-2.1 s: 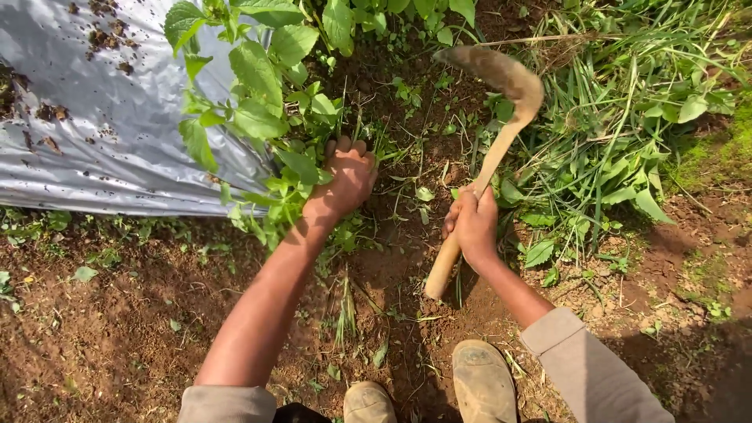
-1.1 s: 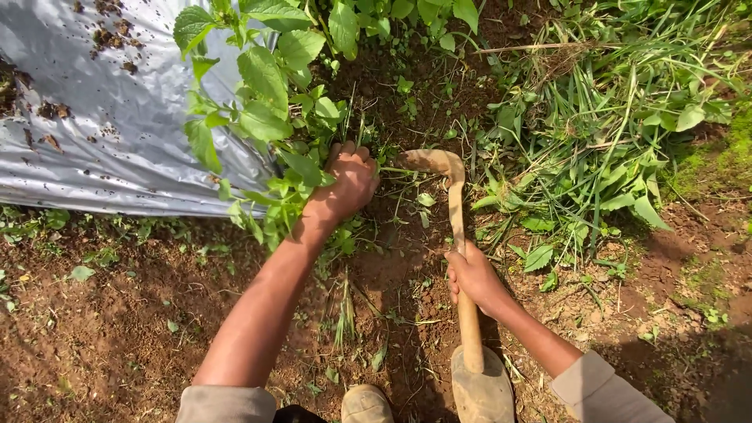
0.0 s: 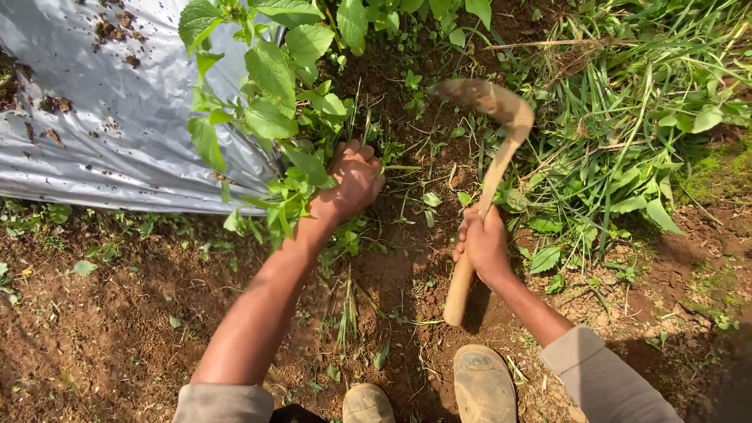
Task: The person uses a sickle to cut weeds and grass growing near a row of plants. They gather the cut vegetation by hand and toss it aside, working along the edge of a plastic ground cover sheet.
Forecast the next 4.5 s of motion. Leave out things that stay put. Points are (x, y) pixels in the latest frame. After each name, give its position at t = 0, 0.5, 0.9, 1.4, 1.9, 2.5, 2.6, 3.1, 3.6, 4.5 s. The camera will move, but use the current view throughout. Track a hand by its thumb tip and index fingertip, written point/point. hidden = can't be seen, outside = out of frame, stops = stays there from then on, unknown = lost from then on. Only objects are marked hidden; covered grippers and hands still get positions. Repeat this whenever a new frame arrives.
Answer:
sickle with wooden handle: (501, 165) (458, 210) (510, 173) (494, 182) (479, 127) (490, 86) (406, 143) (421, 160) (421, 151) (415, 160)
bunch of leafy weeds: (291, 165) (289, 165) (310, 190) (344, 197) (310, 187) (314, 198) (317, 198) (314, 199) (315, 204) (322, 202)
left hand: (363, 163)/(366, 158) (387, 187)/(361, 179) (382, 217)/(381, 186) (326, 105)/(306, 59) (300, 119)/(291, 116) (310, 144)/(306, 150) (309, 146)/(305, 151) (308, 153)/(304, 154) (314, 163)/(308, 169) (322, 172)/(315, 177)
right hand: (476, 214)/(472, 214) (453, 246)/(448, 254) (484, 219)/(481, 221) (475, 226)/(475, 228) (458, 187)/(455, 197) (432, 156)/(427, 168) (417, 179)/(415, 191) (418, 207)/(415, 217) (423, 197)/(422, 210) (420, 197)/(420, 209)

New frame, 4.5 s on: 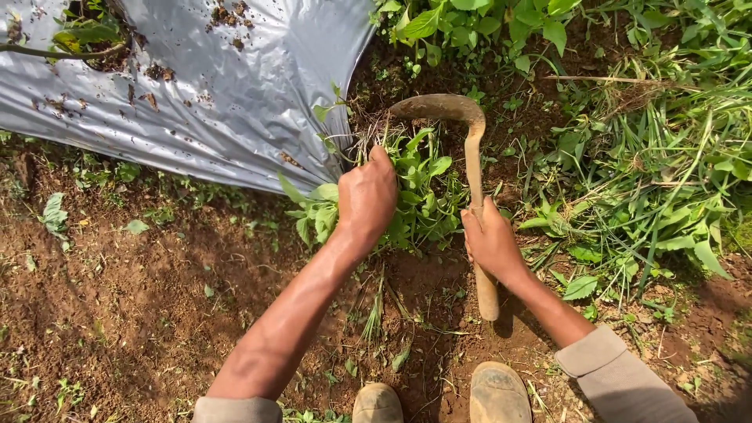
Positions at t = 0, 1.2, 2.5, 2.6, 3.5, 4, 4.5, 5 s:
sickle with wooden handle: (474, 170) (520, 176) (510, 141) (533, 123) (505, 193) (598, 125) (563, 135) (536, 147)
bunch of leafy weeds: (378, 197) (386, 197) (407, 203) (407, 203) (424, 212) (421, 220) (419, 222) (417, 236)
left hand: (382, 170)/(375, 173) (397, 173)/(390, 143) (374, 152)/(358, 149) (372, 159)/(362, 166) (401, 214)/(392, 214) (409, 150)/(393, 156) (405, 161)/(403, 172) (421, 215)/(416, 223)
right hand: (473, 206)/(470, 218) (503, 224)/(496, 229) (488, 195)/(485, 203) (492, 186)/(490, 195) (503, 238)/(497, 243) (541, 179)/(537, 189) (505, 189)/(500, 202) (509, 195)/(505, 206)

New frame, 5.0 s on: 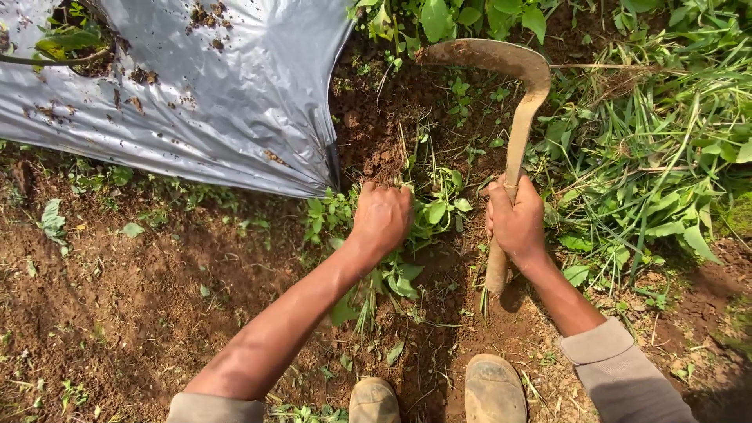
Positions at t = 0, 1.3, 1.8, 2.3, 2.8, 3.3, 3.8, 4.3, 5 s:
sickle with wooden handle: (518, 136) (490, 182) (472, 213) (496, 188) (480, 198) (484, 200) (473, 230) (446, 218) (425, 229)
bunch of leafy weeds: (405, 229) (412, 249) (413, 258) (410, 279) (410, 279) (410, 279) (415, 282) (403, 286) (403, 286)
left hand: (409, 209)/(405, 217) (391, 205)/(373, 204) (432, 288)/(414, 294) (394, 206)/(371, 178) (375, 204)/(365, 210) (373, 212)/(368, 225) (416, 283)/(406, 287) (339, 228)/(317, 210) (337, 226)/(339, 237)
right hand: (493, 186)/(490, 196) (493, 225)/(487, 232) (478, 260)/(474, 245) (490, 239)/(484, 248) (476, 238)/(473, 249) (475, 243)/(472, 254) (472, 267)/(469, 275) (452, 255)/(454, 267) (428, 259)/(438, 262)

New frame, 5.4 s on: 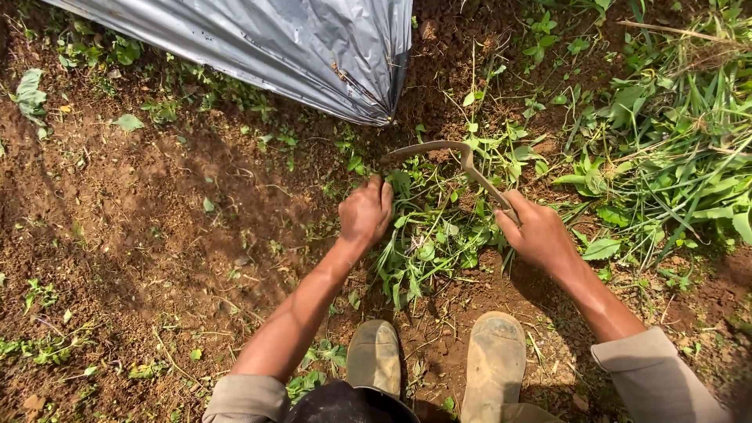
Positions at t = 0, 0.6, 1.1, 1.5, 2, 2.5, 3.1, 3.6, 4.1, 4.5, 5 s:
sickle with wooden handle: (484, 184) (546, 169) (576, 174) (523, 212) (625, 164) outside (746, 143) outside outside (727, 182) (733, 203)
bunch of leafy weeds: (432, 233) (432, 233) (462, 232) (459, 246) (457, 245) (621, 199) (695, 153) hidden hidden hidden hidden
left hand: (386, 185)/(379, 187) (418, 201)/(405, 177) (433, 212)/(431, 184) (465, 218)/(421, 180) (455, 233)/(456, 195) (625, 207)/(606, 156) (514, 203)/(534, 169) (671, 112)/(636, 127) (530, 97)/(481, 45) (483, 92)/(465, 82) (589, 153)/(577, 157)
right hand: (500, 220)/(501, 211) (540, 211)/(536, 209) (568, 215)/(564, 211) (539, 249)/(539, 233) (594, 204)/(590, 209) (746, 211)/(748, 219) (685, 191)/(682, 192) outside (742, 203)/(749, 206) (661, 231)/(654, 234) (669, 242)/(662, 241)

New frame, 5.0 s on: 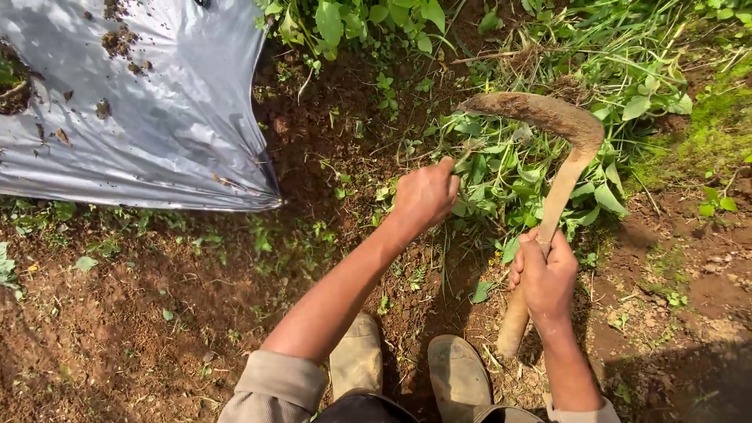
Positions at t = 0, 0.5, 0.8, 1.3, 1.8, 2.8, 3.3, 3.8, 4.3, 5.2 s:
sickle with wooden handle: (560, 192) (690, 164) (525, 222) (598, 166) (532, 206) (616, 62) (508, 39) (479, 64) (466, 69) (460, 40)
pile of cut grass and weeds: (546, 123) (546, 123) (506, 148) (481, 171) (462, 160) (470, 167) stops
clump of broad-leaved weeds: hidden outside outside outside outside outside outside (266, 7) (259, 62) (272, 67)
left hand: (451, 175)/(447, 180) (442, 169)/(416, 134) (453, 148)/(421, 127) (469, 165)/(419, 132) (497, 228)/(516, 174) (528, 110)/(486, 77) (423, 45)/(418, 1) (359, 56)/(352, 43) (349, 66)/(354, 40) (373, 65)/(376, 41)
right hand: (527, 239)/(521, 240) (626, 195)/(620, 190) (510, 235)/(507, 229) (561, 202)/(554, 203) (523, 227)/(517, 222) (586, 96)/(581, 99) (498, 65)/(493, 70) (474, 84)/(473, 90) (463, 95)/(463, 102) (452, 54)/(450, 61)

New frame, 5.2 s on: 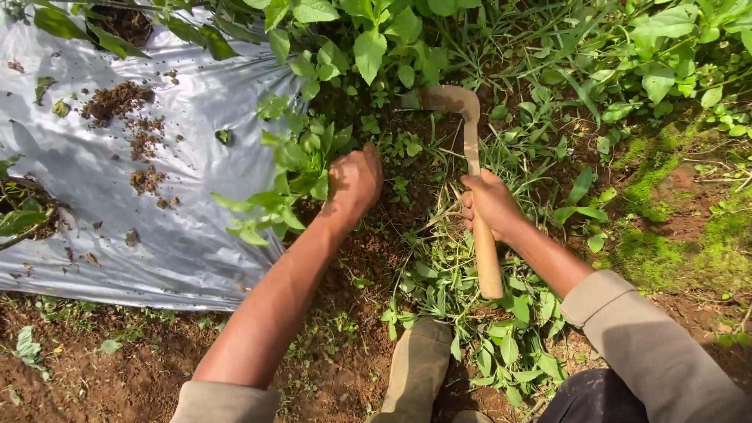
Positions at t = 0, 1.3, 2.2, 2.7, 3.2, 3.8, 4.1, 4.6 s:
sickle with wooden handle: (472, 159) (496, 136) (455, 186) (453, 187) (477, 147) (489, 138) (446, 167) (427, 163)
clump of broad-leaved weeds: (288, 179) (290, 170) (296, 184) (312, 178) (313, 178) (307, 198) (300, 214) (291, 209)
left hand: (386, 165)/(387, 140) (350, 160)/(359, 137) (328, 162)/(374, 154) (414, 198)/(402, 166) (335, 120)/(331, 96) (341, 159)/(332, 147) (319, 174)/(314, 143) (321, 168)/(298, 144)
right hand: (466, 174)/(463, 174) (479, 163)/(474, 165) (445, 211)/(442, 214) (445, 212)/(442, 215) (456, 181)/(456, 186) (451, 177)/(448, 180) (436, 204)/(434, 208) (428, 203)/(423, 206)

